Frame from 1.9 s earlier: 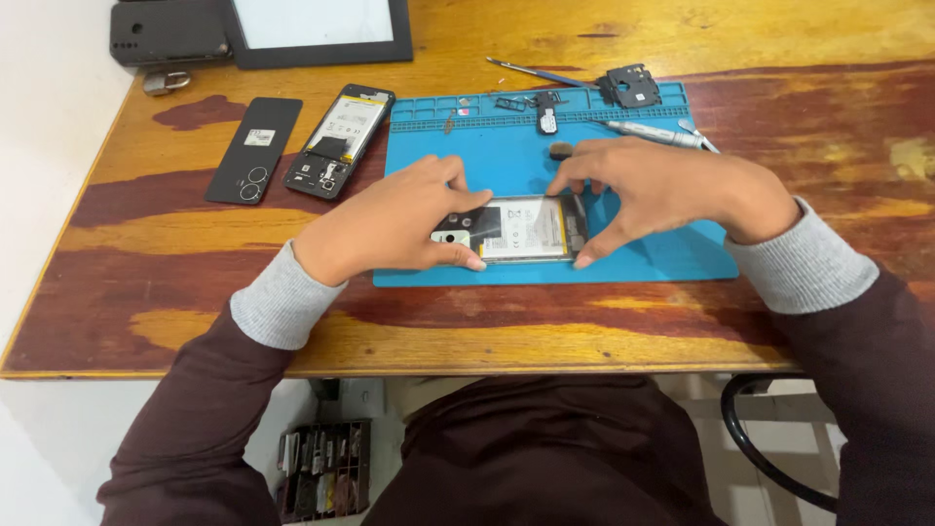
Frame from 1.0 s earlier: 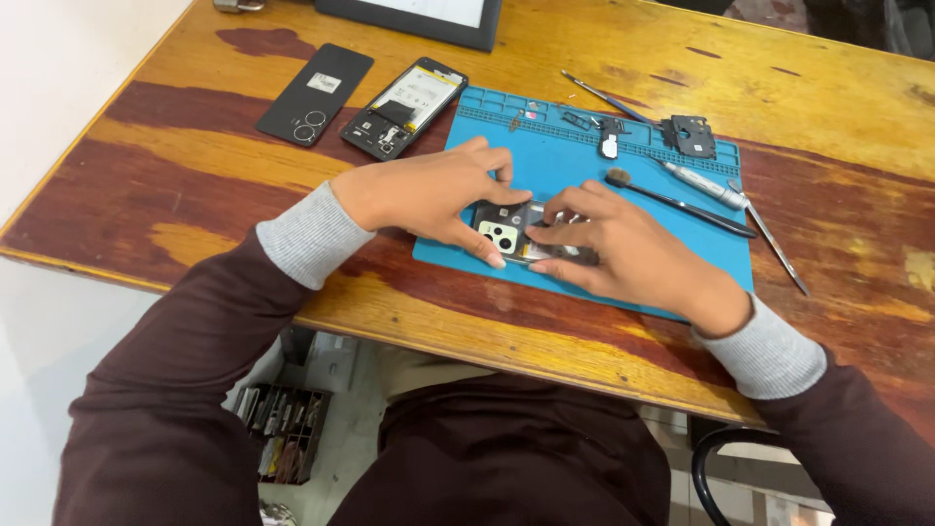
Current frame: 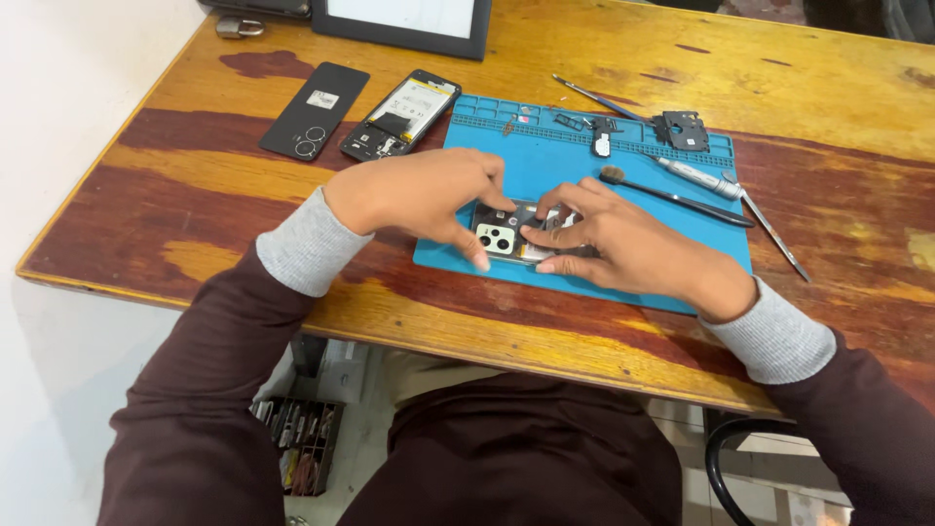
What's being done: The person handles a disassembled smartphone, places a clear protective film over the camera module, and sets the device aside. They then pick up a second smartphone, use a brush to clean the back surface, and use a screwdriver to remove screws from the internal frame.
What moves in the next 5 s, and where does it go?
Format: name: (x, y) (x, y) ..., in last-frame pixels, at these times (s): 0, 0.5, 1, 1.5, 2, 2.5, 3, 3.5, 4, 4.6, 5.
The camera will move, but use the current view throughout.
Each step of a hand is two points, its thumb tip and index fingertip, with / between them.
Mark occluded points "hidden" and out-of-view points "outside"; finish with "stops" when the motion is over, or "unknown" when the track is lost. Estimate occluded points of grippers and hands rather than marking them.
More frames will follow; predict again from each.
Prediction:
opened smartphone with exposed battery: (541, 237) (540, 236) (549, 236) (550, 238) (557, 235) (563, 235) (565, 236) (542, 230) (547, 233) (541, 232) (552, 229)
clear plastic phone back cover: (541, 237) (540, 236) (549, 236) (550, 237) (557, 235) (563, 235) (565, 236) (542, 230) (547, 233) (541, 232) (552, 229)
left hand: (479, 272)/(511, 209) (484, 268)/(525, 207) (482, 272)/(535, 208) (522, 271)/(526, 215) (535, 265)/(541, 201) (558, 259)/(580, 193) (569, 262)/(589, 186) (469, 255)/(516, 194) (484, 262)/(519, 200) (502, 282)/(531, 197) (522, 266)/(527, 213)
right hand: (544, 279)/(522, 239) (549, 273)/(524, 230) (589, 279)/(571, 227) (609, 283)/(580, 215) (625, 284)/(617, 211) (621, 279)/(621, 214) (618, 289)/(608, 210) (607, 286)/(598, 210) (589, 269)/(585, 194) (547, 276)/(533, 234) (564, 278)/(551, 235)

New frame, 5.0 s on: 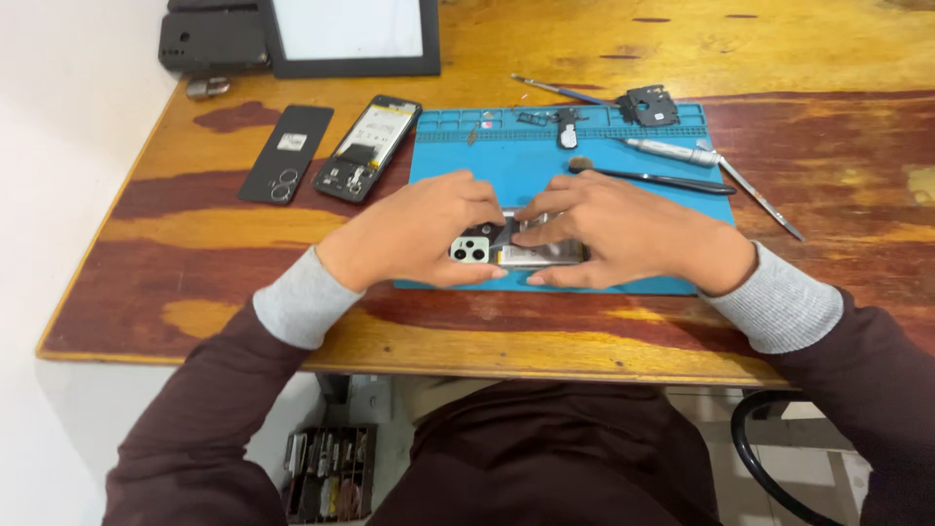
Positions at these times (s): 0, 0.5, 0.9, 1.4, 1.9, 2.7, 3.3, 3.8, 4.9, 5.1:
clear plastic phone back cover: (520, 241) (518, 241) (520, 247) (529, 226) (521, 183) (556, 166) (545, 209) (545, 210) (541, 208) (539, 204)
pale green square camera lens cover: (470, 250) (468, 252) (469, 258) (474, 231) (477, 212) (479, 215) (486, 184) (483, 183) (484, 181) (480, 175)
left hand: (496, 282)/(494, 229) (468, 282)/(486, 230) (463, 287)/(483, 222) (472, 256)/(483, 213) (477, 213)/(455, 142) (476, 228)/(469, 196) (483, 211)/(489, 164) (489, 200)/(479, 167) (484, 176)/(474, 164) (479, 167)/(469, 156)
right hand: (538, 288)/(521, 247) (545, 296)/(544, 262) (556, 290)/(540, 222) (566, 245)/(548, 206) (569, 167)/(550, 179) (608, 128)/(581, 170) (582, 161)/(561, 203) stops

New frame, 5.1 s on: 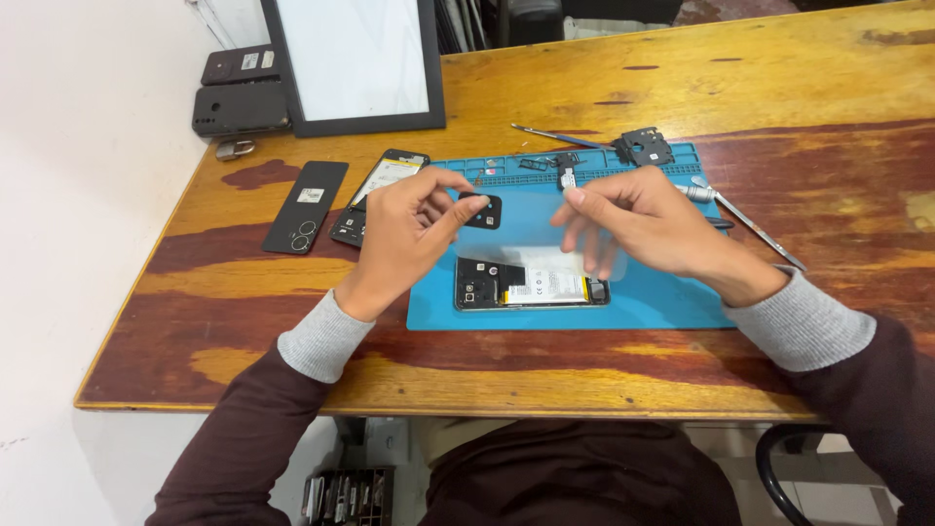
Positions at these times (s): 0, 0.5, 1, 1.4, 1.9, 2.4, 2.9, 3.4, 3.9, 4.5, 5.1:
clear plastic phone back cover: (539, 235) (555, 265) (554, 262) (558, 240) (540, 233) (558, 216) (532, 211) (544, 255) (555, 265) (562, 252) (551, 248)
pale green square camera lens cover: (482, 210) (520, 243) (524, 232) (528, 231) (529, 232) (522, 255) (521, 245) (519, 203) (524, 206) (519, 242) (511, 259)
left hand: (481, 204)/(471, 193) (514, 230)/(514, 222) (517, 240)/(518, 219) (511, 236)/(515, 220) (506, 240)/(516, 225) (493, 266)/(491, 255) (494, 253)/(485, 249) (494, 205)/(480, 186) (496, 212)/(494, 209) (495, 231)/(484, 219) (494, 256)/(467, 248)
right hand: (577, 193)/(560, 229) (523, 270)/(546, 220) (531, 258)/(555, 235) (532, 253)/(552, 216) (547, 240)/(547, 216) (548, 253)/(551, 228) (537, 249)/(547, 225) (542, 232)/(555, 233) (548, 225)/(557, 248) (546, 284)/(512, 229) (534, 277)/(507, 238)

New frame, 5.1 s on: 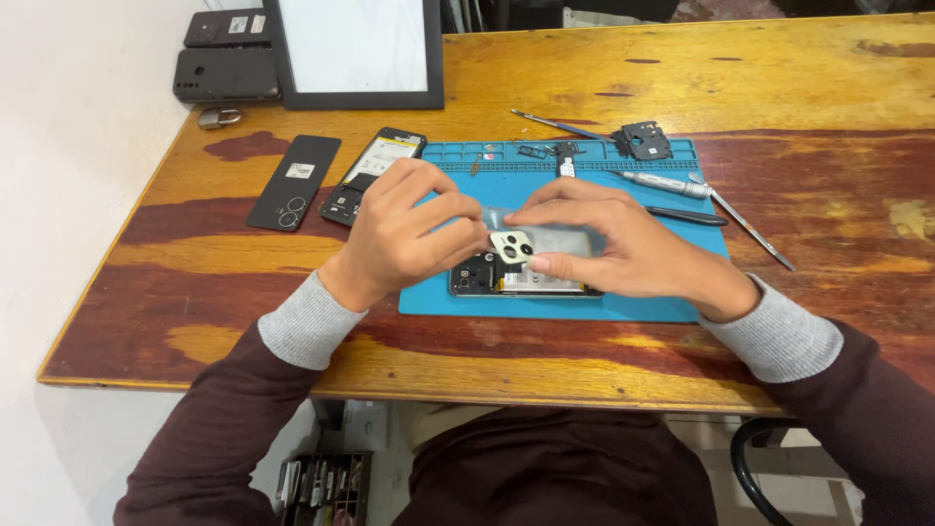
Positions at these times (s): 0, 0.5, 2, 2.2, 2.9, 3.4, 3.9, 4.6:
clear plastic phone back cover: (557, 237) (561, 189) (578, 200) (577, 197) (605, 208) (605, 208) (585, 194) (606, 197)
pale green square camera lens cover: (511, 247) (502, 258) (476, 262) (472, 253) (450, 216) (462, 251) (474, 273) (476, 272)
left hand: (495, 242)/(469, 233) (490, 219)/(474, 208) (475, 291)/(479, 251) (469, 281)/(473, 245) (457, 239)/(452, 211) (464, 274)/(464, 238) (470, 300)/(482, 260) (473, 287)/(484, 263)
right hand: (535, 266)/(509, 225) (550, 219)/(558, 178) (565, 218)/(579, 177) (567, 218)/(581, 176) (488, 318)/(474, 277) (497, 295)/(499, 258) (568, 196)/(577, 174) (609, 209)/(621, 152)

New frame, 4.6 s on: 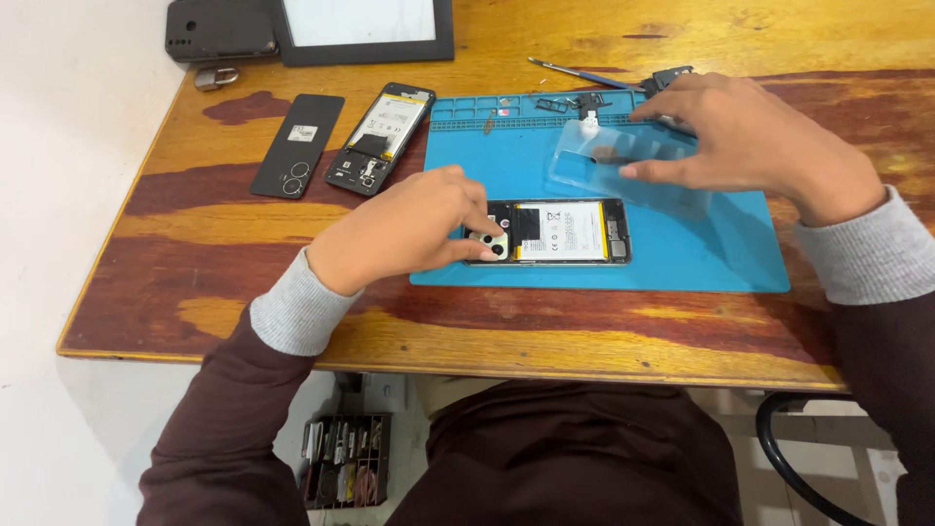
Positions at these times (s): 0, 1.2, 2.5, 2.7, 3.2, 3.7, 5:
clear plastic phone back cover: (631, 164) (627, 176) (527, 221) (525, 231) (536, 237) stops
left hand: (486, 262)/(498, 236) (475, 273)/(470, 249) (473, 203)/(469, 168) (470, 271)/(476, 181) (472, 284)/(478, 204) (470, 288)/(477, 209) (528, 264)/(540, 194)
right hand: (633, 177)/(647, 114) (541, 281)/(514, 251) (574, 270)/(542, 184) (572, 273)/(533, 198) (577, 272)/(543, 211) (574, 279)/(547, 217) (582, 278)/(559, 245)

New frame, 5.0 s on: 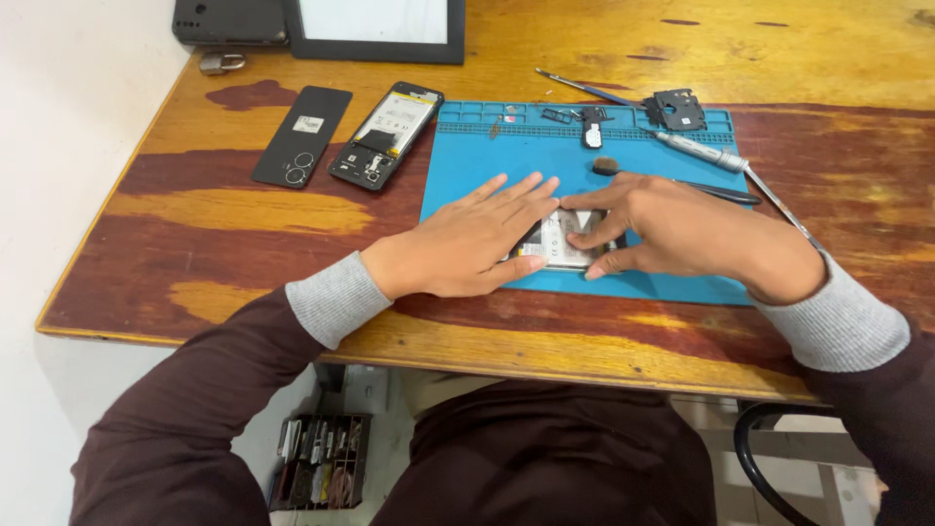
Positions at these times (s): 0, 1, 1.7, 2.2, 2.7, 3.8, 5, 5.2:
opened smartphone with exposed battery: (552, 240) (554, 237) (547, 196) (543, 207) (316, 77) (242, 102) (60, 163) (60, 163)
clear plastic phone back cover: (552, 240) (554, 238) (550, 195) (546, 206) (316, 76) (242, 102) (60, 163) (60, 163)
pale green square camera lens cover: hidden (499, 252) hidden hidden hidden hidden (77, 193) (77, 193)
black phone back panel with white sticker: (302, 136) (302, 136) (302, 136) (302, 136) (302, 136) (302, 136) (533, 193) (542, 171)
left hand: (537, 266)/(551, 197) (540, 279)/(528, 195) (529, 243)/(514, 158) (527, 258)/(530, 162) (354, 109)/(289, 76) (275, 100)/(185, 74) (503, 225)/(521, 176) (357, 87)/(299, 56)
right hand: (590, 283)/(568, 248) (591, 283)/(572, 192) (599, 155)/(589, 178) (580, 158)/(570, 188) (598, 138)/(563, 178) (579, 159)/(559, 183) (562, 220)/(549, 141) (572, 202)/(561, 152)

